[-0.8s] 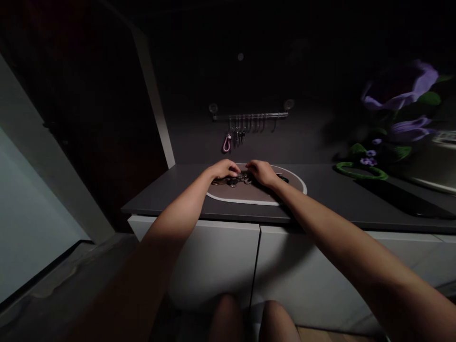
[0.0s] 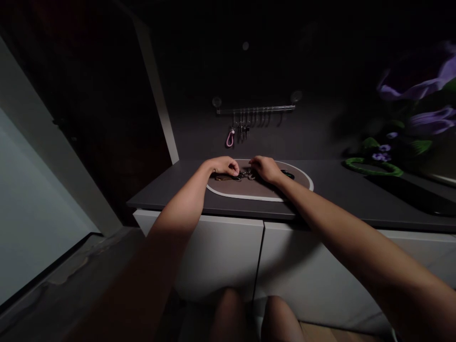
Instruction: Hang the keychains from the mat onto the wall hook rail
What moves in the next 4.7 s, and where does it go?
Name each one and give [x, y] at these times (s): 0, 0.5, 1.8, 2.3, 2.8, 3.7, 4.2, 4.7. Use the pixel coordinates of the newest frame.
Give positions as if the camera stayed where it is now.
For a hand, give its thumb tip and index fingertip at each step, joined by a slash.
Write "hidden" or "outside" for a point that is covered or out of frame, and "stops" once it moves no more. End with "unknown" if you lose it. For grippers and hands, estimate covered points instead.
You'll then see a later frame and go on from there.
key ring with black-headed keys: [237, 178] [239, 176] [244, 160] [245, 158] [248, 156] [251, 156] [258, 138] [253, 129]
left hand: [237, 176]/[239, 175] [238, 176]/[239, 176] [244, 151]/[240, 152] [246, 150]/[242, 151] [247, 154]/[246, 150] [249, 152]/[249, 152] [243, 157]/[245, 159] [243, 158]/[245, 160]
right hand: [252, 164]/[248, 163] [253, 164]/[248, 163] [248, 156]/[245, 155] [247, 156]/[247, 159] [252, 151]/[251, 155] [253, 151]/[253, 154] [257, 129]/[258, 133] [257, 118]/[254, 122]

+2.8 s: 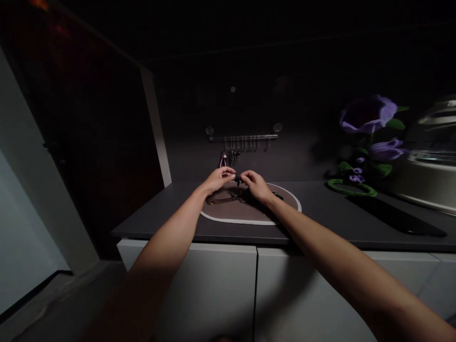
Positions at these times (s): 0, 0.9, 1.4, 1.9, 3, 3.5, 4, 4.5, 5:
key ring with black-headed keys: [238, 180] [240, 179] [246, 162] [241, 154] hidden [241, 155] stops
left hand: [236, 177]/[236, 173] [239, 175]/[238, 175] [233, 180]/[236, 181] [233, 181]/[236, 182] [231, 181]/[232, 182] [234, 192]/[236, 189] [234, 196]/[237, 196] [233, 186]/[232, 190] [232, 175]/[232, 180]
right hand: [241, 175]/[240, 178] [242, 175]/[243, 177] [244, 155]/[246, 157] [245, 144]/[243, 147] unknown

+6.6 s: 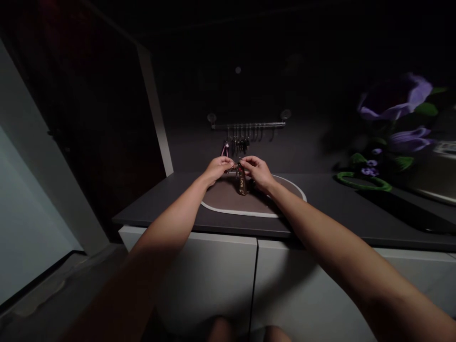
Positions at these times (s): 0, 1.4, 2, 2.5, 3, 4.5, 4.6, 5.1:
keychain with patterned brown strap: [242, 180] [253, 149] stops
left hand: [236, 164]/[234, 163] [235, 166]/[237, 170] [236, 166]/[238, 169] [236, 166]/[238, 170] [237, 168]/[239, 171] [254, 170]/[255, 171] stops
right hand: [241, 162]/[242, 162] [252, 131]/[253, 135] [256, 134]/[255, 137] [255, 137]/[255, 139] [252, 141]/[253, 143] [274, 174]/[271, 172] [274, 176]/[269, 174] [271, 177]/[269, 177]

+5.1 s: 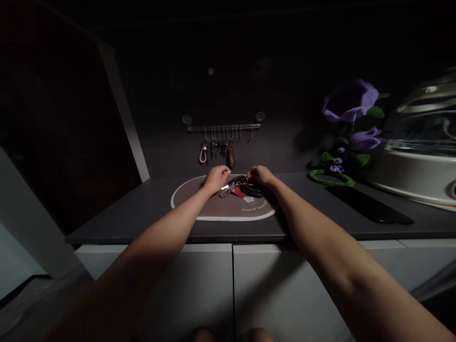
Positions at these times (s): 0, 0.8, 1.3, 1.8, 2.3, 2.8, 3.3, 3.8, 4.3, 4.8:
black keys with dark leather strap: [243, 181] [239, 170] [236, 161] [234, 164] [233, 165] [232, 166] [228, 168] [228, 169] [230, 168] [242, 161]
left hand: [230, 171]/[231, 173] [230, 169]/[233, 169] [222, 161]/[225, 160] [235, 164]/[233, 160] [235, 162]/[233, 163] [231, 163]/[231, 163] [225, 156]/[225, 157] [228, 157]/[227, 156] [229, 156]/[228, 155] [222, 156]/[223, 157]
right hand: [249, 177]/[248, 178] [241, 162]/[245, 164] [243, 152]/[246, 155] [241, 152]/[242, 156] [239, 156]/[237, 158] [240, 156]/[236, 156] [234, 160]/[237, 164] [234, 158]/[232, 157] [234, 157]/[234, 157] [248, 147]/[247, 151]

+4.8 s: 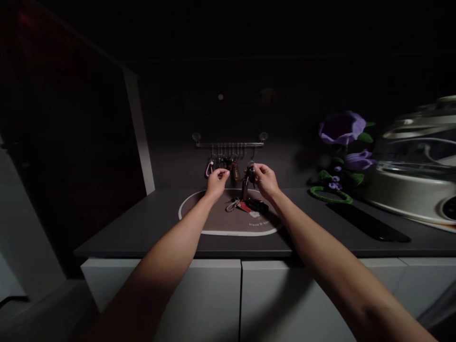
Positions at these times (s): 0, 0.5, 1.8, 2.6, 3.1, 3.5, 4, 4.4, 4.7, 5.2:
black keys with dark leather strap: [249, 178] [246, 166] [238, 166] stops
metal key ring with dark keys: [235, 200] [235, 200] [235, 200] [235, 200] [235, 200] [235, 200] [231, 199] [229, 197] [229, 192] [236, 188]
left hand: [229, 172]/[229, 172] [228, 177]/[230, 179] [225, 176]/[227, 178] [227, 181]/[230, 180] [233, 196]/[239, 195] [231, 200]/[236, 198] [229, 196]/[233, 197] [230, 191]/[232, 192] [228, 182]/[230, 181] [231, 175]/[230, 174]
right hand: [254, 165]/[252, 167] [249, 151]/[250, 157] [240, 153]/[240, 156] [246, 157]/[247, 158] [255, 173]/[255, 173] [255, 179]/[254, 181] [251, 179]/[250, 182] [248, 179]/[248, 183] [245, 180]/[246, 184] [239, 181]/[240, 180]

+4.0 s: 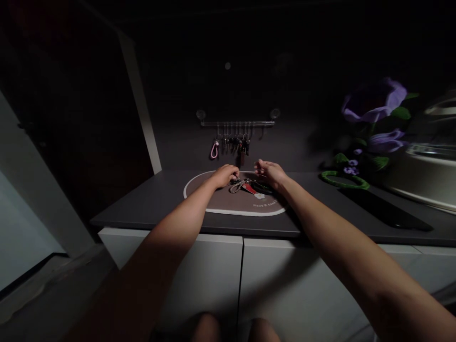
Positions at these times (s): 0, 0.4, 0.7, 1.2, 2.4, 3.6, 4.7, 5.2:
metal key ring with dark keys: [236, 180] [234, 178] [234, 172] [242, 167] [247, 163] [251, 141] [251, 146] [251, 148]
left hand: [235, 178]/[239, 179] [236, 173]/[238, 174] [234, 163]/[236, 163] [238, 156]/[236, 155] [245, 160]/[240, 158] [240, 162]/[238, 164] stops
right hand: [259, 160]/[257, 164] [255, 161]/[255, 165] [252, 162]/[253, 166] [245, 163]/[246, 162] [252, 157]/[252, 159] [255, 128]/[255, 131] [253, 137]/[254, 138] [257, 139]/[260, 140]

